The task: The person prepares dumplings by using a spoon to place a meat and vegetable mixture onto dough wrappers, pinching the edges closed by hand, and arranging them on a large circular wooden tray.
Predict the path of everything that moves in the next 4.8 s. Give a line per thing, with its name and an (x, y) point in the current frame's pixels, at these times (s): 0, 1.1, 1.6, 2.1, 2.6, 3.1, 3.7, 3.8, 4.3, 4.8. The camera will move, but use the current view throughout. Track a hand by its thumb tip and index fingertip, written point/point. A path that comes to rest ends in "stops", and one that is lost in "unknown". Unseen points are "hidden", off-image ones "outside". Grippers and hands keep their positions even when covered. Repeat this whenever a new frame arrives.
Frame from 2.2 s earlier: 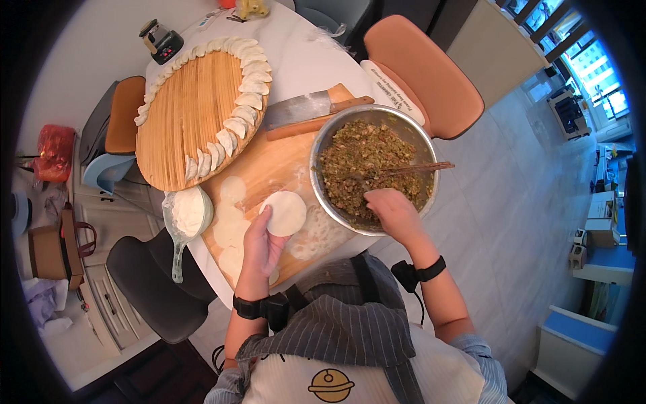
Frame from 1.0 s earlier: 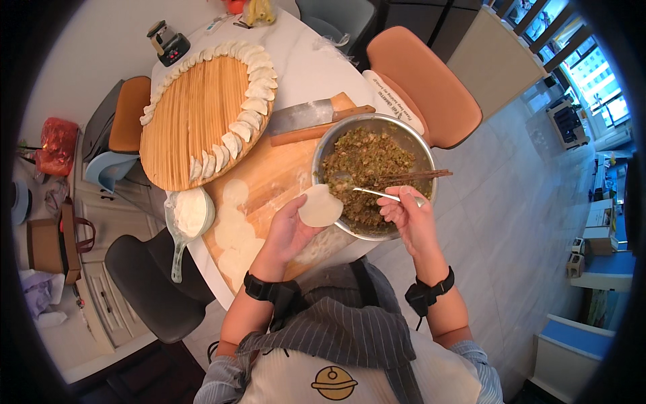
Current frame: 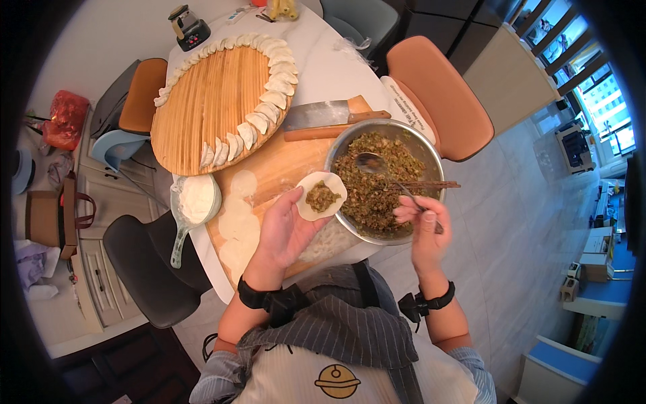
round dough wrapper folded into a dumpling: (320, 196) (349, 173) (348, 191) (347, 197) (345, 201) (336, 204) (352, 218) (349, 217) (338, 213) (328, 219)
metal spoon: (396, 183) (416, 214) (390, 215) (385, 204) (393, 203) (405, 209) hidden hidden hidden hidden
left hand: (298, 186)/(325, 176) (327, 162)/(355, 157) (331, 182)/(354, 177) (325, 187)/(352, 179) (322, 190)/(352, 180) (315, 193)/(344, 183) (328, 201)/(365, 194) (325, 199)/(360, 192) (350, 221)/(358, 196) (346, 225)/(350, 196)
right hand: (429, 216)/(415, 201) (428, 244)/(425, 234) (432, 244)/(429, 234) (420, 223)/(412, 215) (429, 224)/(423, 217) (415, 238)/(417, 227) (379, 238)/(376, 234) (375, 238)/(369, 236) (351, 210)/(356, 202) (347, 215)/(347, 208)

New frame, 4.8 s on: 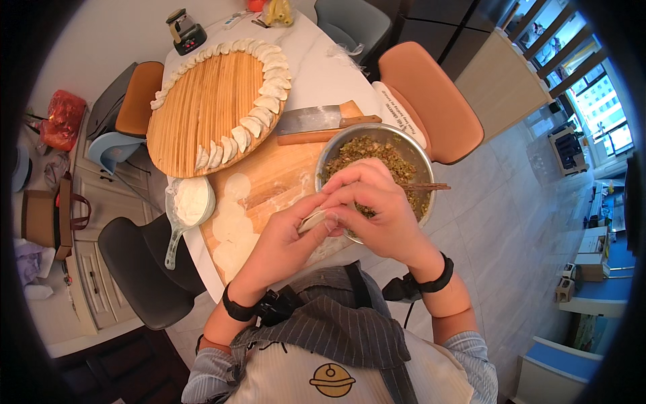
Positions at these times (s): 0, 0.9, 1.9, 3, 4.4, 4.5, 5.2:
round dough wrapper folded into a dumpling: (317, 218) (310, 201) (328, 196) (310, 198) (322, 202) (326, 185) (310, 178)
left hand: (335, 224)/(338, 196) (319, 210)/(318, 180) (328, 203)/(323, 186) (314, 207)/(311, 191) (335, 218)/(325, 168) (323, 207)/(323, 163) (307, 190)/(307, 160)
right hand: (336, 214)/(335, 207) (332, 216)/(331, 198) (376, 199)/(388, 177) (327, 201)/(340, 167) (340, 195)/(343, 193) (346, 183)/(349, 181) (320, 185)/(324, 170)

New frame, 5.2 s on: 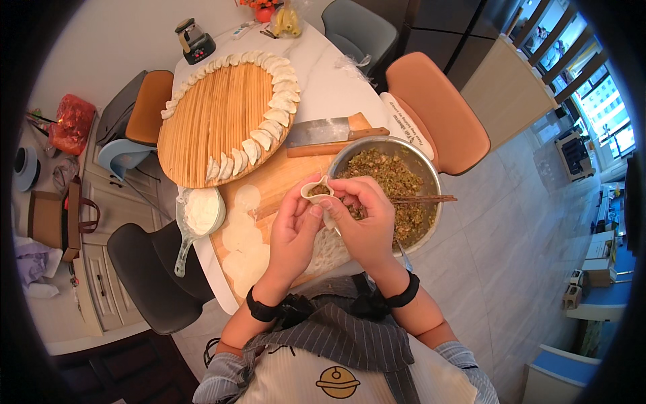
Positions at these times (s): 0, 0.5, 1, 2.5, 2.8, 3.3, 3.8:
round dough wrapper folded into a dumpling: (319, 193) (311, 202) (312, 208) (316, 214) (318, 218) (322, 221) (307, 221)
left hand: (316, 204)/(316, 175) (291, 194)/(316, 184) (298, 199)/(312, 193) (299, 208)/(322, 190) (309, 213)/(328, 196) (294, 212)/(318, 197) (285, 197)/(323, 196)
right hand: (328, 199)/(332, 185) (324, 210)/(323, 197) (325, 210)/(325, 206) (323, 216)/(320, 204) (331, 214)/(327, 216) (308, 228)/(310, 205) (305, 236)/(298, 213)

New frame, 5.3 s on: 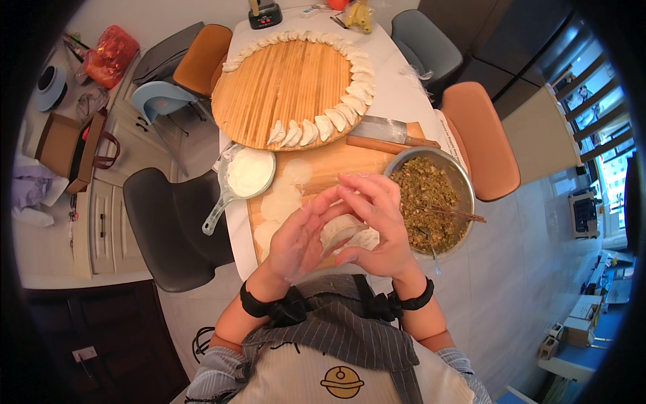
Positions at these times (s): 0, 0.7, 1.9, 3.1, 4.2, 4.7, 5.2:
round dough wrapper folded into a dumpling: (341, 230) (314, 222) (327, 223) (343, 244) (347, 229) (311, 176) (276, 140)
left hand: (307, 194)/(346, 187) (284, 180)/(330, 183) (316, 191)/(343, 192) (279, 216)/(291, 217) (274, 216)/(286, 216) (264, 209)/(276, 209) (250, 169)/(244, 153)
right hand: (334, 233)/(337, 220) (309, 233)/(304, 212) (327, 236)/(332, 203) (345, 251)/(344, 237) (350, 239)/(347, 227) (308, 171)/(312, 170) (273, 131)/(285, 131)

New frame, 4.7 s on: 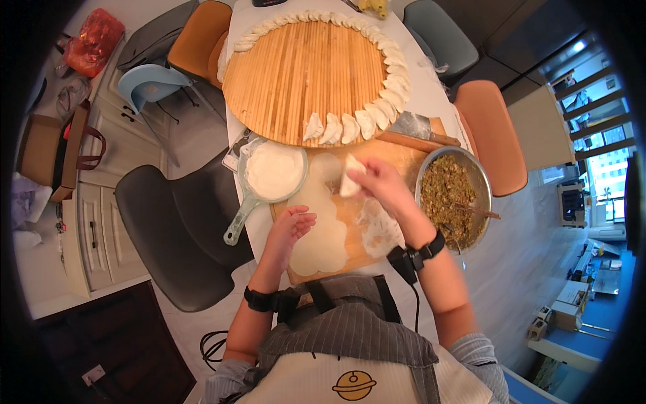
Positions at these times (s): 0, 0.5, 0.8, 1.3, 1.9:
round dough wrapper folded into a dumpling: (351, 177) (305, 133) (300, 130) stops
left hand: (295, 212)/(306, 210) (283, 169)/(273, 150) (303, 145)/(294, 116) (294, 145)/(300, 117) (302, 143)/(299, 115)
right hand: (350, 172)/(350, 169) (301, 123)/(313, 123) (318, 135)/(315, 101) (323, 141)/(312, 108) (365, 127)/(376, 95)

